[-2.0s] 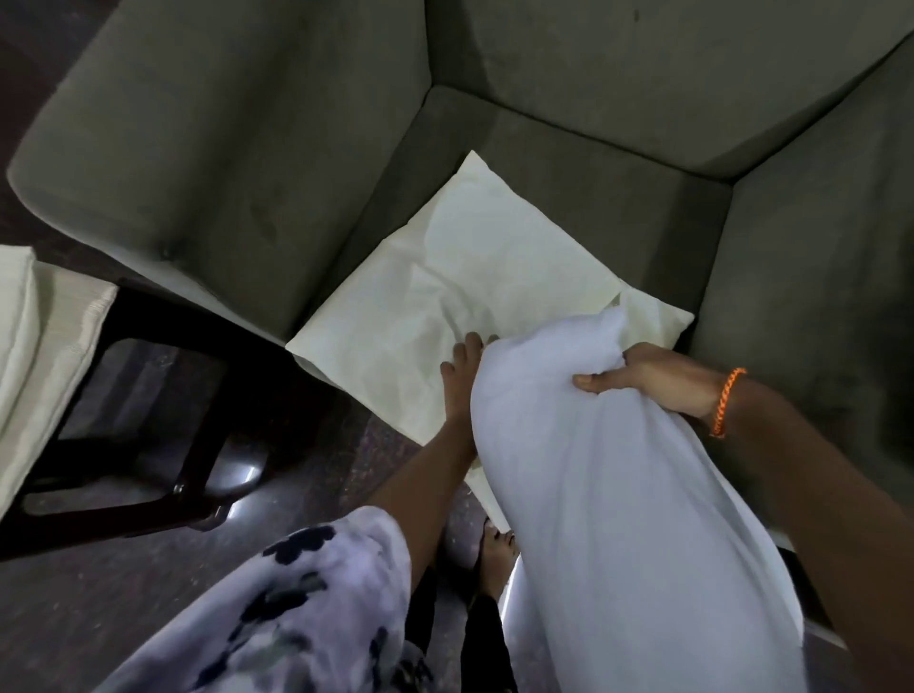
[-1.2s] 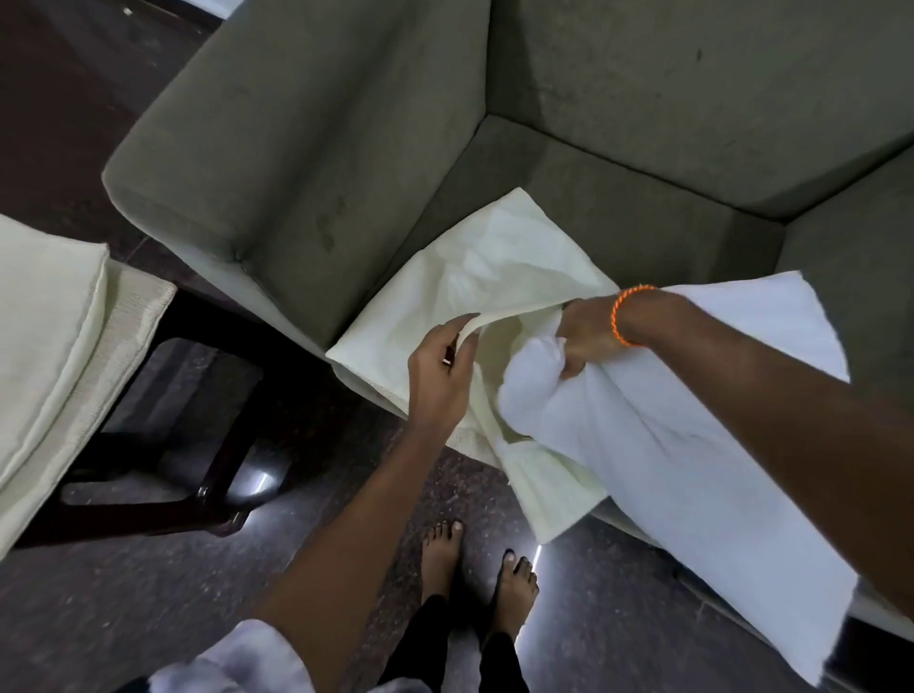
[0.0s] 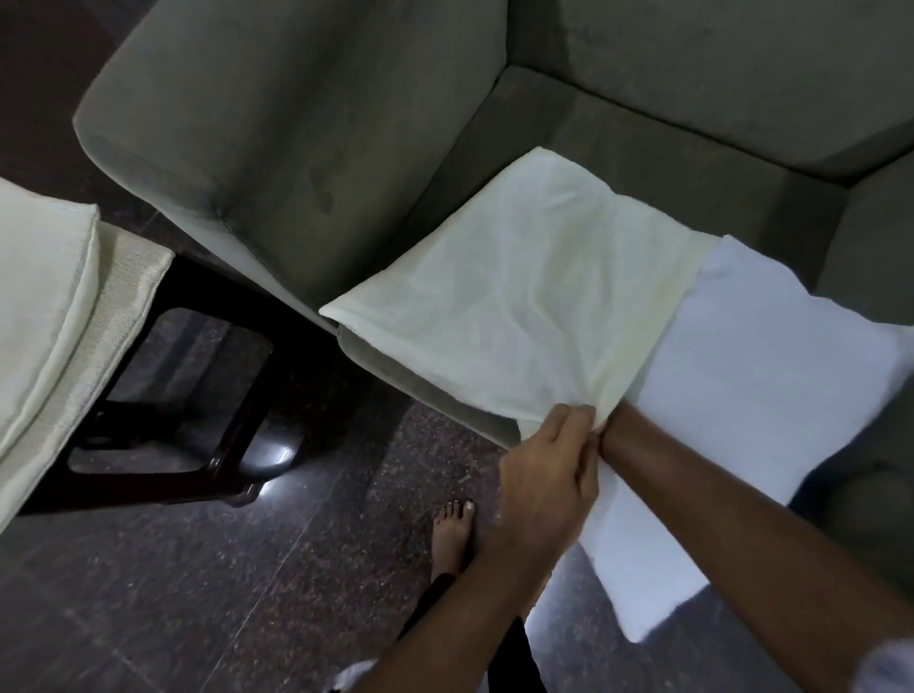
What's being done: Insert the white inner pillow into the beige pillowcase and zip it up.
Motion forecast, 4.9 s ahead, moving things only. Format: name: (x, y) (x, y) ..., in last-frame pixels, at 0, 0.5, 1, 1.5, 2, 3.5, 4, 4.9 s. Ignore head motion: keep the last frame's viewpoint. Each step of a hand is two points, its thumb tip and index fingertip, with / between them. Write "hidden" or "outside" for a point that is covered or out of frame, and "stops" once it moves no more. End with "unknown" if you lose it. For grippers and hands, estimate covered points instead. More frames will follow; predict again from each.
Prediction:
white inner pillow: (733, 407) (738, 406) (705, 434) (665, 447) (642, 416) (705, 331) (724, 323) (657, 362)
beige zippered pillowcase: (521, 286) (539, 279) (526, 278) (528, 272) (532, 271) (536, 303) (546, 280) (552, 284)
left hand: (580, 431)/(586, 411) (557, 402)/(553, 393) (588, 385)/(585, 345) (713, 232)/(700, 240) (684, 297)/(682, 270) (551, 512)/(538, 527) (631, 359)/(599, 285) (723, 219)/(706, 234)

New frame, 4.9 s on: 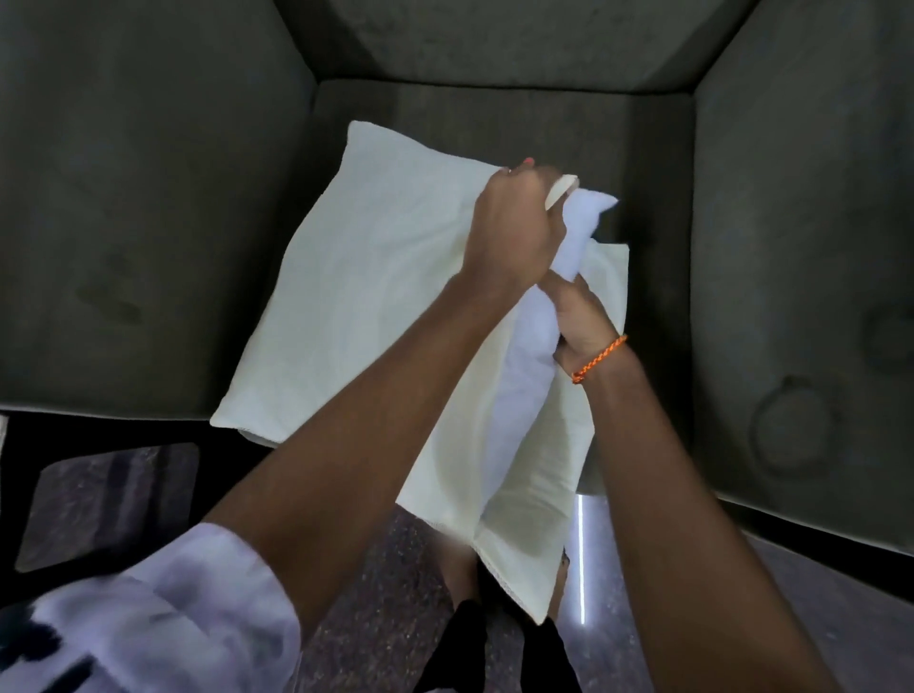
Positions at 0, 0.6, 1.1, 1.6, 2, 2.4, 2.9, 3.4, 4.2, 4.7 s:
white inner pillow: (540, 356) (518, 386) (525, 407) (570, 281) (533, 352) (533, 352) (533, 352) (533, 352) (562, 301) (585, 278)
beige zippered pillowcase: (414, 307) (411, 304) (410, 317) (419, 316) (420, 316) (423, 341) (412, 322) (413, 322) (395, 325) (405, 312)
left hand: (553, 182)/(547, 200) (539, 276)/(551, 255) (559, 334)/(566, 316) (575, 381)/(570, 375) (571, 522)/(542, 492) (458, 550)/(464, 504) (453, 521)/(458, 512) (463, 516)/(468, 522) (446, 506)/(443, 520) (517, 444)/(477, 410)

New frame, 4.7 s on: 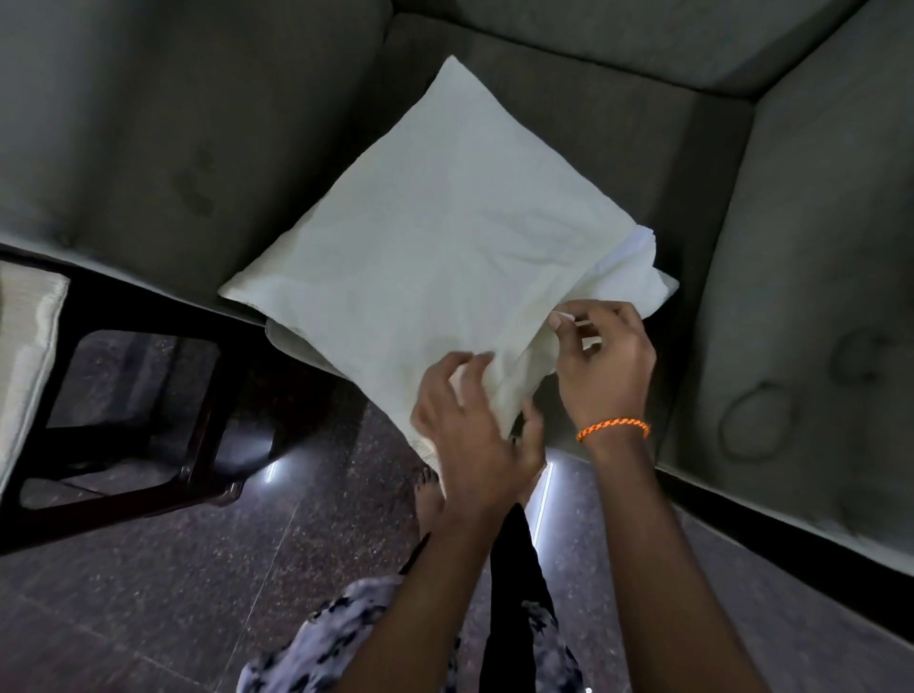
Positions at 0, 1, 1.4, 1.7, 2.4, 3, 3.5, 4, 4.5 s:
beige zippered pillowcase: (450, 257) (505, 223) (491, 237) (480, 258) outside outside outside outside outside
left hand: (522, 390)/(493, 355) (523, 310)/(548, 286) (500, 309)/(421, 297) (390, 377)/(431, 421) outside outside outside outside outside
right hand: (563, 318)/(557, 315) (653, 227)/(648, 226) (659, 267)/(656, 244) (616, 333)/(622, 272) (682, 174)/outside outside outside outside outside

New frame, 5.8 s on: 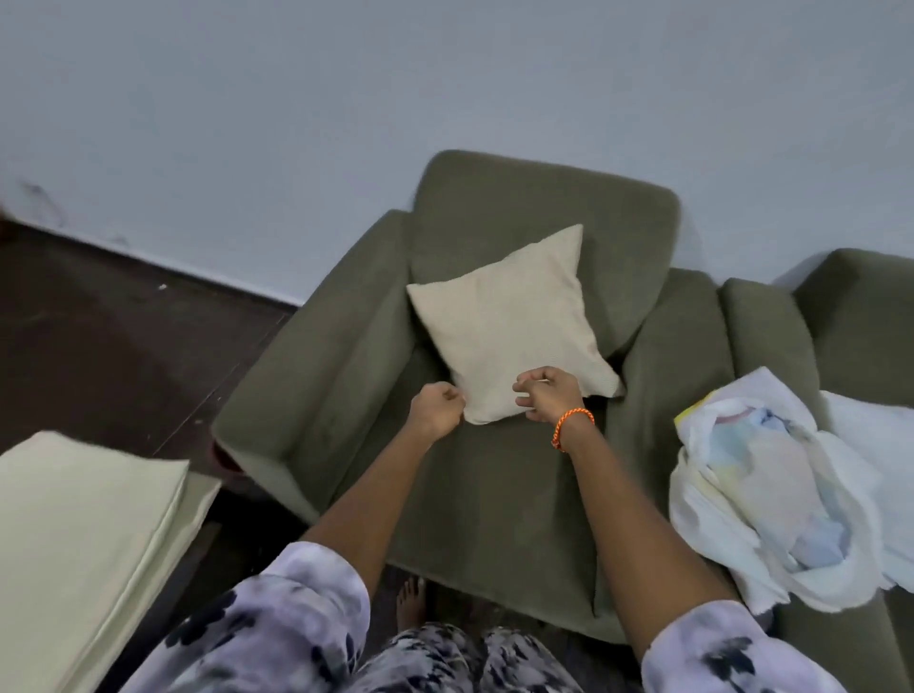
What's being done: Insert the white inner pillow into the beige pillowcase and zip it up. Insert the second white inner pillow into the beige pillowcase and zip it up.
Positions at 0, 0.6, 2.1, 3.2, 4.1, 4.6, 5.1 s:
beige zippered pillowcase: (511, 326) (518, 350) stops
beige zippered pillowcase: (79, 550) (12, 583) (6, 535) (149, 558) outside outside outside
left hand: (455, 400)/(461, 404) (98, 611)/(115, 609) outside outside outside outside outside
right hand: (519, 388)/(515, 384) (225, 477)/(209, 479) (97, 447)/(96, 444) (225, 602)/(202, 602) outside outside outside

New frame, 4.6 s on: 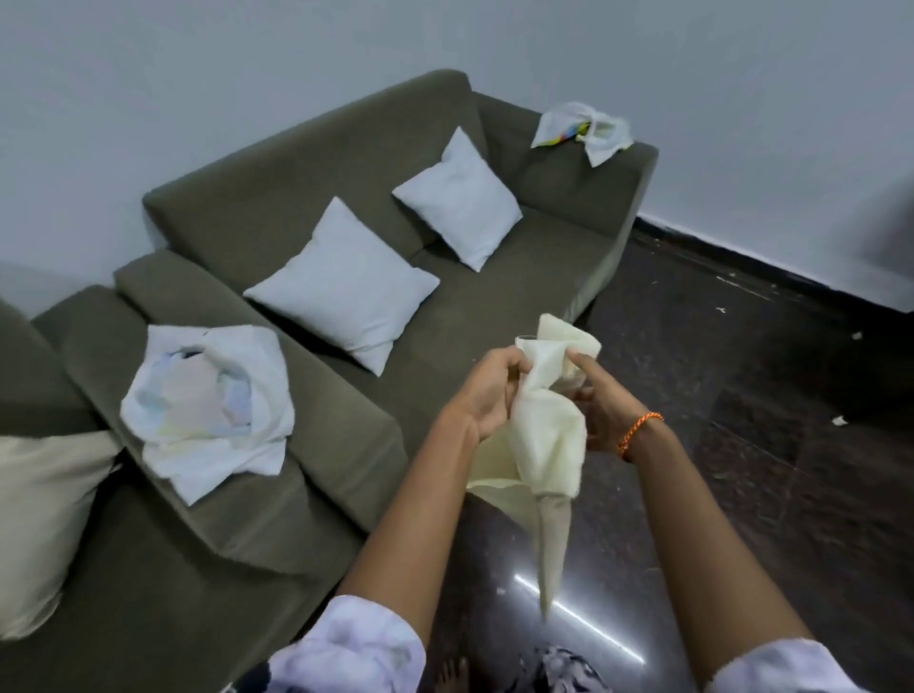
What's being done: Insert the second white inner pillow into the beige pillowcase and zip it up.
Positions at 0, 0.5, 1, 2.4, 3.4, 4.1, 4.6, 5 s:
beige zippered pillowcase: (540, 436) (546, 314) (494, 248) (469, 331) (469, 347) (441, 361) (423, 326) (423, 326)
left hand: (537, 361)/(558, 359) (556, 309)/(514, 232) (413, 266)/(405, 246) (531, 335)/(517, 344) (454, 439)/(457, 444) (427, 384)/(412, 408) (332, 289)/(312, 320) (321, 276)/(310, 287)
right hand: (567, 342)/(550, 390) (587, 256)/(589, 255) (505, 186)/(504, 186) (483, 278)/(475, 279) (389, 343)/(385, 340) (400, 341)/(392, 352) (369, 254)/(367, 245) (364, 236)/(361, 230)

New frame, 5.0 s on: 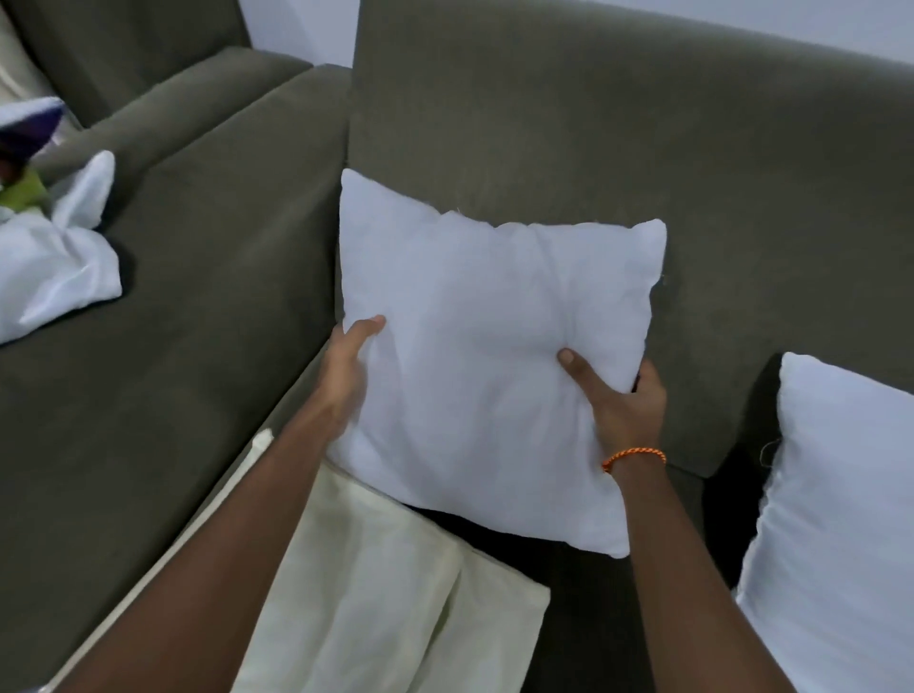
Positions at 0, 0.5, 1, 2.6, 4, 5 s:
beige zippered pillowcase: (364, 600) (364, 600) (364, 600) (253, 681) (276, 651) (267, 642)
white inner pillow: (493, 364) (462, 567) outside outside outside outside
left hand: (388, 312)/(385, 304) (380, 494)/(328, 451) outside/(373, 633) outside outside (459, 542)/(455, 558)
right hand: (566, 349)/(600, 334) (581, 474)/(586, 449) (467, 637)/(475, 596) outside/(390, 679) outside (451, 610)/(459, 579)

